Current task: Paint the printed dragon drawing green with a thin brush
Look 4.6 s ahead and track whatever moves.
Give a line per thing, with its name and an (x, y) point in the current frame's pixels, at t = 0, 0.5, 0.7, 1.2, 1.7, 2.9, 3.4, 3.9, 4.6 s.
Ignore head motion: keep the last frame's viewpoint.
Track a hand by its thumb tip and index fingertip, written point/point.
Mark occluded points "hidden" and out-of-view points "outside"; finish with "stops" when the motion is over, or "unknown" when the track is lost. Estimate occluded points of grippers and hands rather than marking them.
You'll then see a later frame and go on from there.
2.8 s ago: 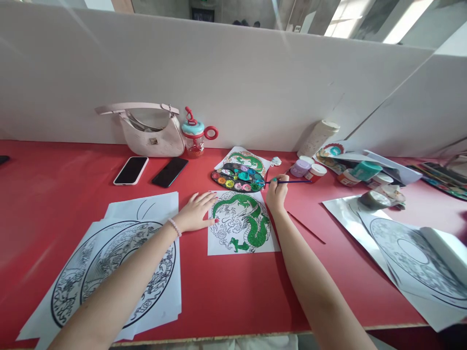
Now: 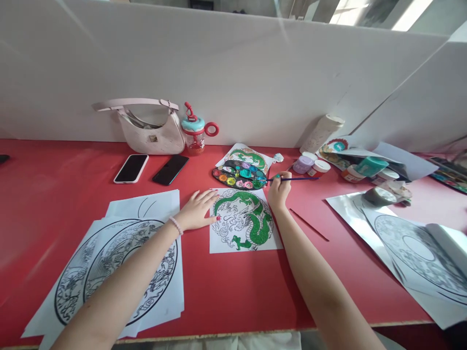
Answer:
thin dark blue paintbrush: (287, 179) (283, 173) (274, 176) (267, 190) (257, 202) (249, 200) (245, 200) stops
right hand: (277, 176)/(276, 177) (266, 169)/(270, 176) (251, 172)/(259, 179) (239, 188)/(247, 195) (237, 201)/(241, 204) (233, 200)/(236, 204) stops

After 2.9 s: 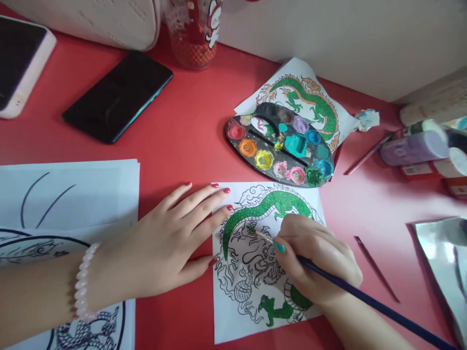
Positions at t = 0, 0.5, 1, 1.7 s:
thin dark blue paintbrush: (350, 290) (340, 290) (328, 288) (318, 277)
right hand: (274, 237)/(285, 261) (272, 244)/(285, 267) stops

